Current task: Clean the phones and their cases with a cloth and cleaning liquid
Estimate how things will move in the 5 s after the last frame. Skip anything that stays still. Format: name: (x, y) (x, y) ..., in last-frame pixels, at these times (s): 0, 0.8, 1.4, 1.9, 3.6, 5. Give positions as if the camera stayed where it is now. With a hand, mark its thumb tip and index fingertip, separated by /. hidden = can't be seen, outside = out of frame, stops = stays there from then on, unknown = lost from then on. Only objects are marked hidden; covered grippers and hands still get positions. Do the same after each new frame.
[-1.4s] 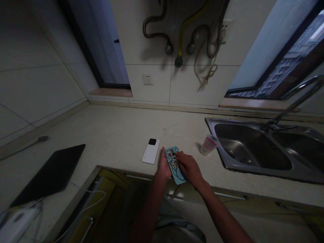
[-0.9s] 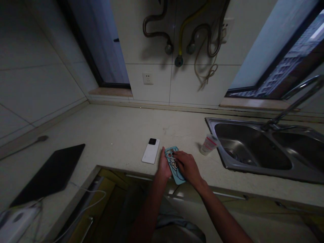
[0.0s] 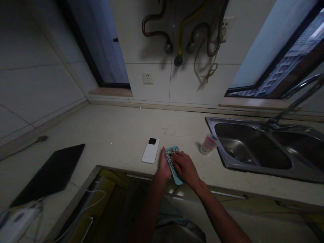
teal cartoon phone case: (175, 166) (175, 167) (177, 166) (179, 171) (174, 166) (184, 152)
left hand: (166, 147)/(179, 148) (166, 148)/(180, 148) (167, 147)/(179, 147) (166, 148)/(179, 148) (165, 147)/(177, 148) (164, 146)/(161, 139)
right hand: (174, 162)/(168, 157) (177, 167)/(170, 162) (181, 155)/(176, 152) (170, 151)/(168, 153) (168, 162)/(165, 164) (189, 151)/(189, 156)

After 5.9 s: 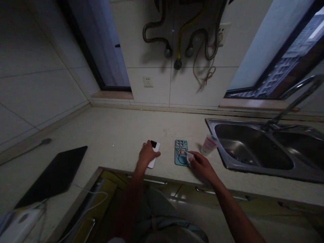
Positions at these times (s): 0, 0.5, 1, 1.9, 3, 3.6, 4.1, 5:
white smartphone: (152, 154) (161, 155) (167, 157) (167, 156) (168, 159) (168, 159) (168, 161) (168, 156)
small white cleaning cloth: (189, 157) (194, 156) (190, 149) (185, 145) (183, 153) (182, 152) (182, 155) (185, 149)
left hand: (158, 153)/(151, 143) (161, 147)/(167, 148) (164, 147)/(173, 147) (161, 143)/(172, 144) (164, 152)/(178, 148) (165, 153)/(177, 150) (164, 154)/(178, 153) (162, 145)/(174, 144)
right hand: (190, 158)/(188, 153) (188, 157)/(190, 158) (188, 154)/(186, 143) (186, 150)/(183, 144) (179, 153)/(176, 152) (178, 153)/(179, 155) (186, 151)/(184, 150) (190, 142)/(188, 144)

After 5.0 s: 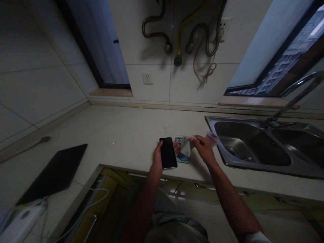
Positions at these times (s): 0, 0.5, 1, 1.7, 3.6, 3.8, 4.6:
small white cleaning cloth: (185, 146) (173, 142) (170, 151) (174, 148) (168, 144) (169, 148) (173, 158)
right hand: (190, 139)/(188, 141) (163, 152)/(161, 143) (162, 171)/(160, 154) (172, 164)/(172, 148) (159, 157)/(154, 149) (161, 165)/(157, 157) (174, 177)/(161, 169)

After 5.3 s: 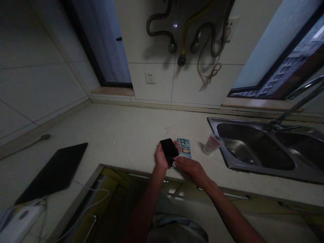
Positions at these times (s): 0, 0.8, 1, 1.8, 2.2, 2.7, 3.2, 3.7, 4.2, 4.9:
small white cleaning cloth: (175, 163) (173, 150) (172, 152) (170, 162) (181, 160) (183, 159) (182, 152) (177, 145) (176, 143) (174, 142)
right hand: (181, 168)/(173, 164) (174, 150)/(172, 149) (169, 150)/(167, 151) (173, 166)/(168, 164) (183, 162)/(179, 159) (186, 159)/(182, 157) (185, 152)/(182, 149) (179, 146)/(176, 145) (177, 142)/(173, 140) (175, 141)/(172, 140)

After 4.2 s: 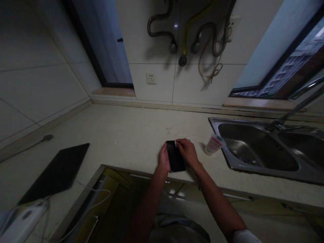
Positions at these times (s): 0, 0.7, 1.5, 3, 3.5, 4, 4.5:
small white cleaning cloth: (177, 144) (175, 142) (172, 166) (175, 168) (186, 168) (190, 176) (184, 145)
left hand: (167, 143)/(177, 143) (167, 142)/(178, 143) (164, 142)/(177, 142) (163, 143)/(173, 141) (174, 147)/(176, 142) (167, 143)/(177, 140) (169, 142)/(182, 144)
right hand: (178, 143)/(174, 141) (176, 142)/(173, 141) (178, 169)/(171, 167) (176, 171)/(173, 164) (182, 166)/(181, 165) (184, 166)/(185, 169) (187, 144)/(183, 140)

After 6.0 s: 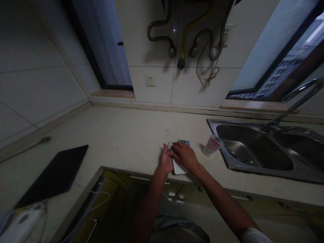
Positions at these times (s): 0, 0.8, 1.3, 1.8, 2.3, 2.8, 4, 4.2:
white smartphone: (178, 163) (179, 160) (178, 160) (177, 163) (177, 160) (177, 159) (177, 156) (176, 156)
small white cleaning cloth: (171, 146) (180, 150) (173, 151) (170, 146) (179, 145) (179, 146) (171, 162) (172, 163)
right hand: (171, 153)/(171, 149) (178, 142)/(177, 146) (177, 145)/(174, 142) (169, 155)/(168, 145) (166, 159)/(162, 149) (176, 161)/(177, 150) (174, 179)/(169, 167) (177, 179)/(172, 168)

